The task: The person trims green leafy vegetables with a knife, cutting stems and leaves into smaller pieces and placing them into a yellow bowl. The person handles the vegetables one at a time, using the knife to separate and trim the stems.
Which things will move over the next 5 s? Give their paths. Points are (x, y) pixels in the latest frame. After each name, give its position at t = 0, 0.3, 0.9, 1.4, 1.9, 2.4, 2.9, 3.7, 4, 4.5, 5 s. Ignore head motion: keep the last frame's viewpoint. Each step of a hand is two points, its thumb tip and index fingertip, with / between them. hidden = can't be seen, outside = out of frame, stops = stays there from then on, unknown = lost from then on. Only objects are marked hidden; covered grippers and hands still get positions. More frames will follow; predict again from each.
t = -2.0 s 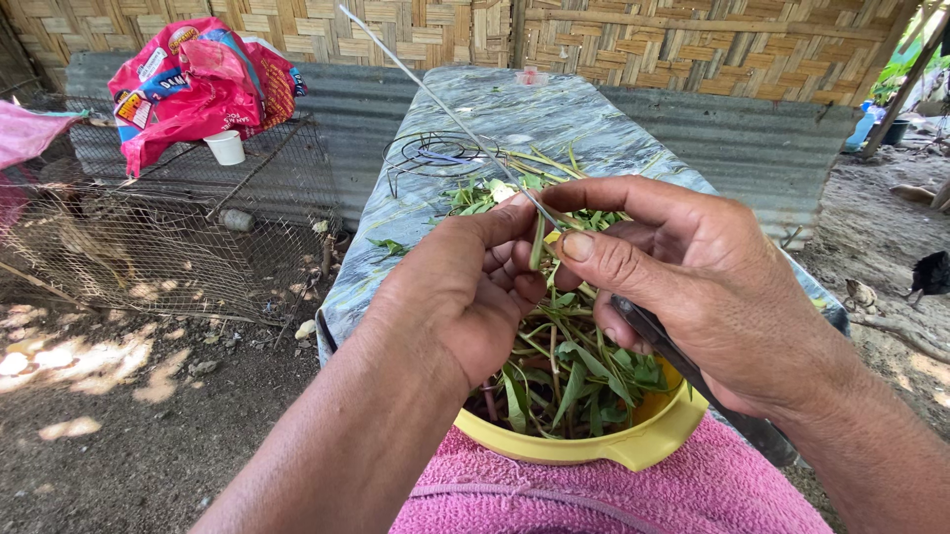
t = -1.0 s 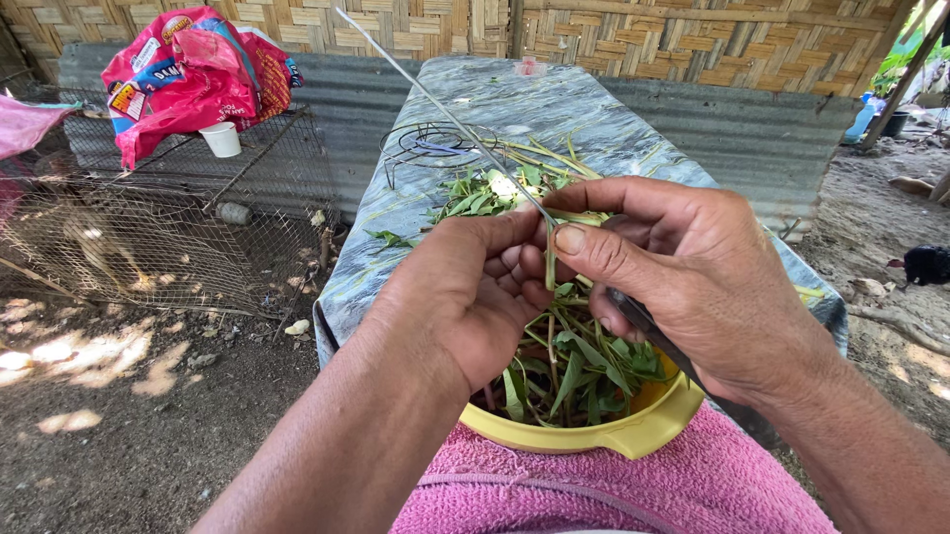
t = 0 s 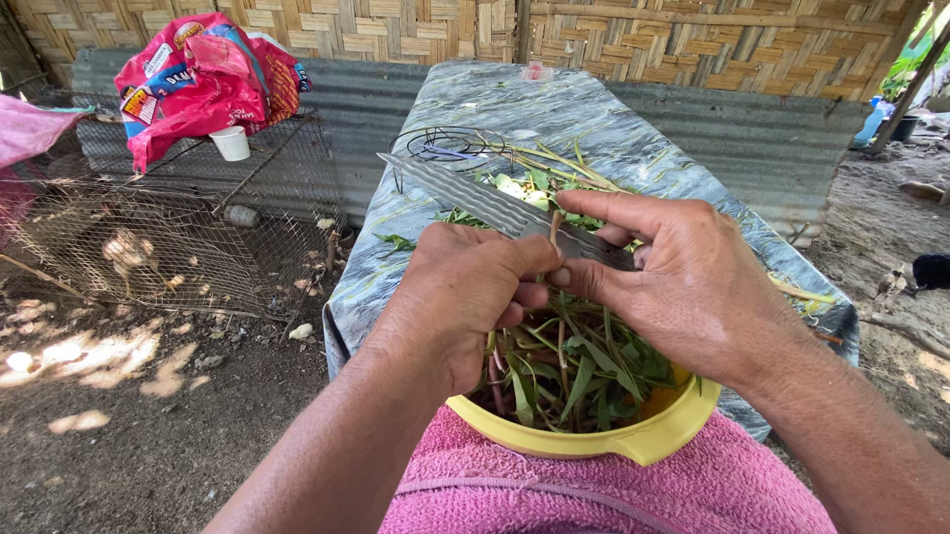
long knife with dark handle: (582, 248) (585, 250) (636, 227) (647, 222) (658, 227) (661, 215) (587, 231) (578, 241) (578, 239) (585, 230) (586, 230)
leafy green vegetable stem: (555, 252) (554, 251) (500, 251) hidden hidden hidden hidden hidden hidden hidden hidden
thin green vegetable stem: hidden hidden hidden hidden hidden (596, 222) (563, 213) (559, 221) (559, 221) (554, 203) (550, 203)
left hand: (549, 257)/(539, 274) (549, 263)/(546, 285) (488, 252)/(485, 250) (569, 267)/(582, 262) (571, 288)/(605, 290) (590, 233)/(588, 219) (521, 197)/(535, 200) (520, 211)/(533, 210) (530, 212)/(545, 212) (526, 199)/(532, 203) (516, 204)/(526, 206)
right hand: (553, 271)/(555, 200) (559, 285)/(565, 201) (616, 243)/(631, 208) (636, 227)/(631, 201) (654, 223)/(643, 202) (660, 211)/(639, 199) (607, 251)/(573, 202) (592, 254)/(561, 209) (589, 245)/(568, 210) (607, 243)/(578, 201) (610, 246)/(575, 202)

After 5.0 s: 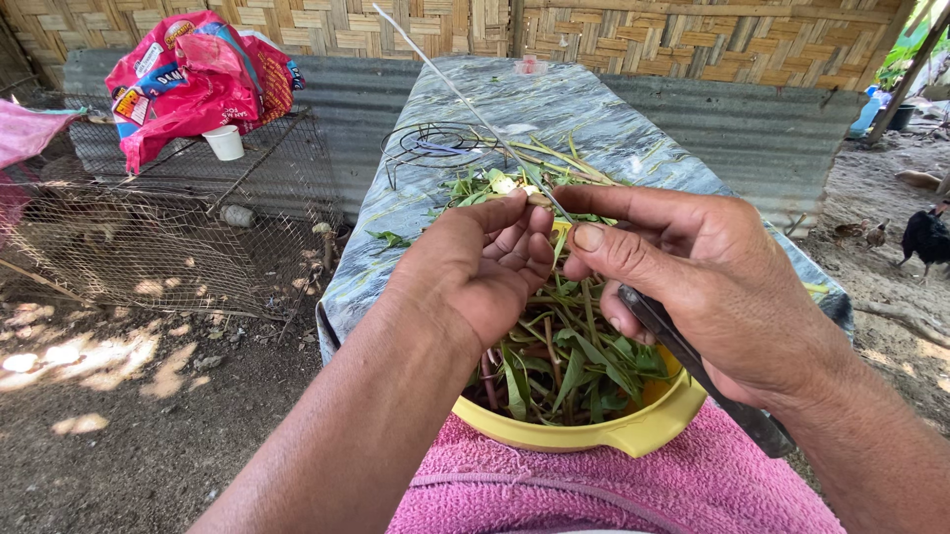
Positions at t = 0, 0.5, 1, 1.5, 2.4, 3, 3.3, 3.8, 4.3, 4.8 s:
thin green vegetable stem: (542, 200) (539, 194) (543, 188) (539, 190) (543, 192) (543, 191) (548, 201) (552, 203) (554, 207) (560, 219)
left hand: (508, 202)/(519, 204) (510, 202)/(528, 201) (511, 204)/(535, 198) (511, 200)/(531, 198) (527, 196)/(537, 201) (517, 174)/(525, 186) (526, 182)/(537, 191) (525, 184)/(536, 191) stops
right hand: (600, 242)/(566, 199) (602, 238)/(568, 194) (612, 222)/(577, 193) (605, 233)/(567, 193) (604, 231)/(569, 187) (605, 234)/(570, 192) (605, 235)/(569, 187) (601, 237)/(570, 190) (596, 235)/(569, 185) (593, 243)/(564, 197)

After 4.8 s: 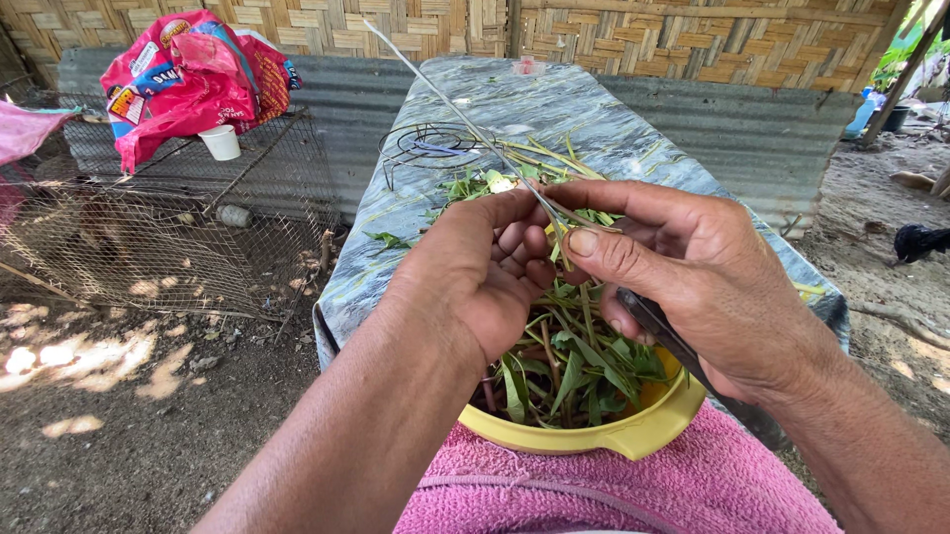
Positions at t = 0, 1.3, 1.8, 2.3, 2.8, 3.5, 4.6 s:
long knife with dark handle: (568, 233) (561, 238) (579, 227) (574, 235) (601, 228) (565, 242) (594, 252)
thin green vegetable stem: (557, 223) (547, 239) (558, 232) (546, 230) (499, 240) hidden hidden
reddish branched vegetable stem: hidden hidden hidden hidden hidden (530, 294) (550, 293)
left hand: (520, 193)/(532, 199) (519, 212)/(531, 215) (560, 193)/(563, 233) (546, 241)/(544, 273) (492, 242)/(480, 242) (488, 319)/(490, 297) (511, 304)/(518, 279)
right hand: (590, 246)/(561, 200) (565, 251)/(546, 210) (577, 249)/(572, 197) (561, 257)/(557, 194) (584, 239)/(594, 210) (564, 262)/(563, 231) (592, 270)/(591, 243)

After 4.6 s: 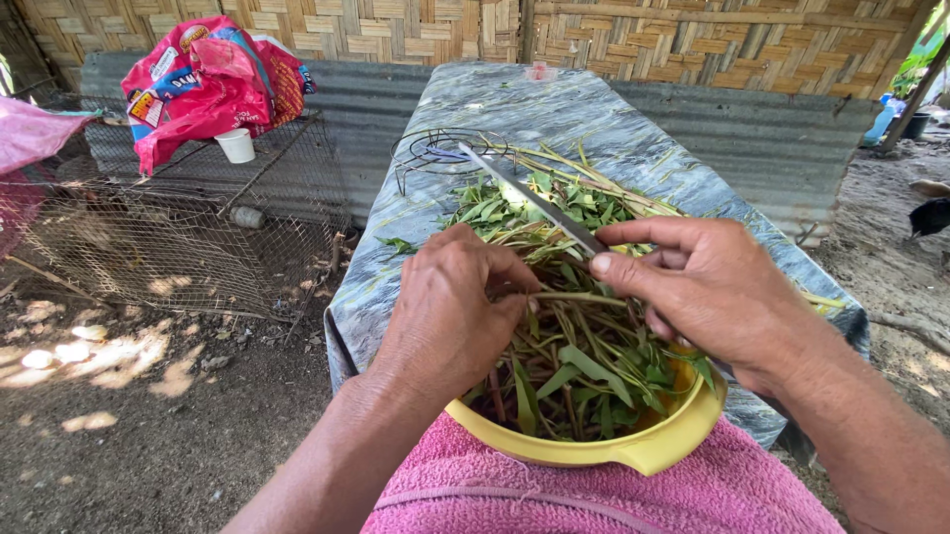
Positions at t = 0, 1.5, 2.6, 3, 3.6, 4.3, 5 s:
long knife with dark handle: (606, 257) (583, 228) (586, 216) (591, 211) (589, 213) (584, 217) (580, 219)
reddish branched vegetable stem: (561, 297) (527, 182) (539, 181) stops
left hand: (521, 307)/(528, 283) (522, 182)/(534, 192) (531, 179)/(546, 190) (532, 177)/(547, 185) (538, 181)/(551, 189) (530, 173)/(548, 189) (525, 173)/(539, 190)
right hand: (604, 274)/(603, 247) (603, 239)/(570, 195) (607, 226)/(570, 188) (618, 222)/(578, 179) (611, 221)/(570, 196) (608, 228)/(567, 196) (603, 226)/(565, 198)

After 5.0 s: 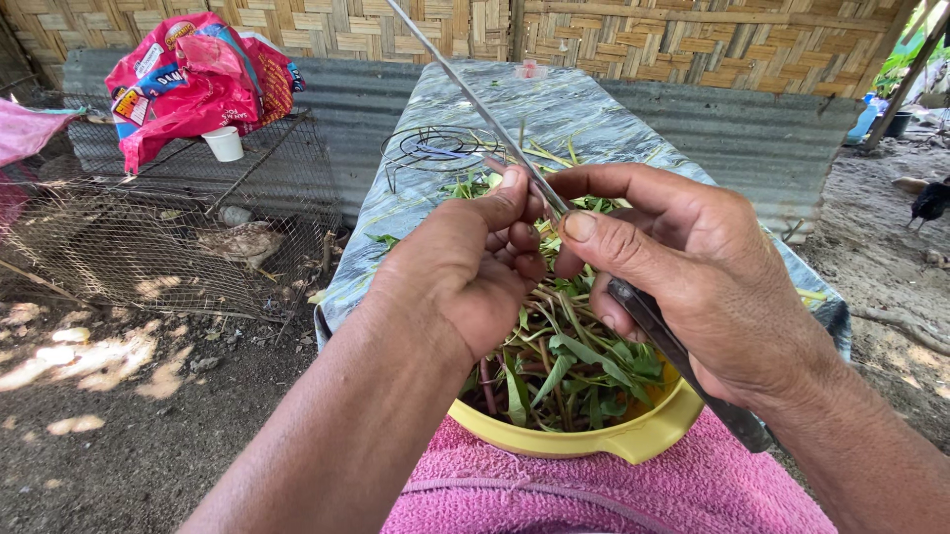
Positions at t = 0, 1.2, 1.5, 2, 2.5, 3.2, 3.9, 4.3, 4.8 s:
long knife with dark handle: (566, 217) (557, 227) (558, 230) (556, 231) (562, 229) (556, 227) (548, 221) stops
reddish branched vegetable stem: (530, 182) (538, 202) (544, 220) (546, 225) (555, 233) (541, 233) (531, 221) (511, 217) (514, 227)
left hand: (512, 173)/(526, 189) (507, 195)/(523, 191) (508, 197)/(525, 197) (512, 201)/(526, 202) (514, 207)/(531, 215) (513, 214)/(530, 212) (518, 208)/(527, 212) (496, 206)/(508, 212) (512, 215)/(515, 208)
right hand: (588, 224)/(551, 197) (566, 251)/(548, 187) (565, 249)/(553, 193) (574, 250)/(560, 184) (570, 248)/(556, 193) (559, 249)/(545, 203) (562, 224)/(538, 211) (561, 221)/(531, 207) (568, 209)/(539, 233)

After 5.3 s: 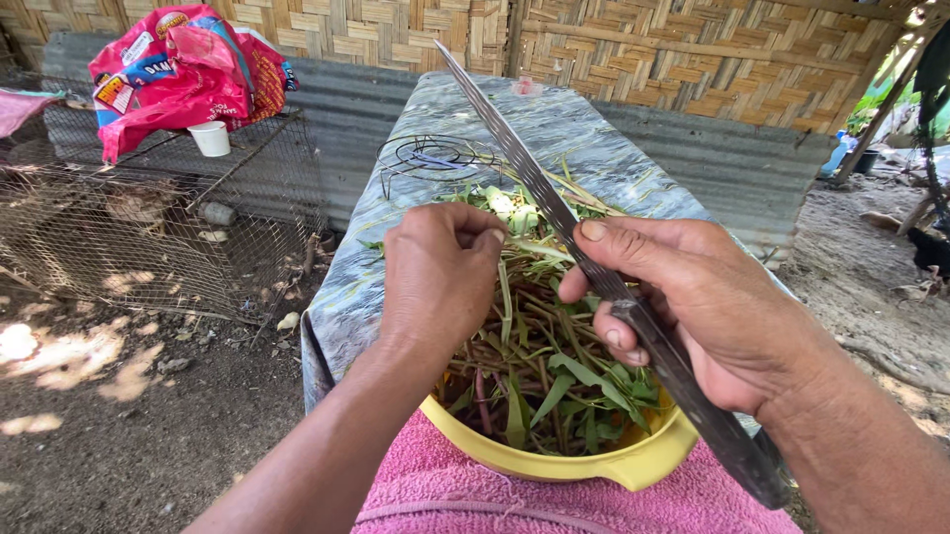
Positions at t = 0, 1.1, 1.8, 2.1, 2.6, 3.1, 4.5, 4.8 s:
long knife with dark handle: (589, 263) (606, 256) (558, 281) (569, 281) (576, 274) (584, 269) (598, 248) (597, 253)
long leafy vegetable stem: hidden hidden hidden (545, 310) (526, 255) (530, 254) (533, 257) (503, 234)
left hand: (493, 232)/(496, 227) (508, 365)/(511, 351) (518, 345)/(509, 339) (522, 312)/(534, 292) (473, 226)/(477, 226) (521, 236)/(507, 241) (499, 246)/(504, 254) (494, 231)/(497, 231)
right hand: (594, 230)/(571, 256) (602, 242)/(591, 249) (559, 274)/(540, 275) (564, 267)/(546, 272) (580, 268)/(559, 282) (594, 223)/(564, 265) (597, 236)/(579, 238) (597, 243)/(576, 229)

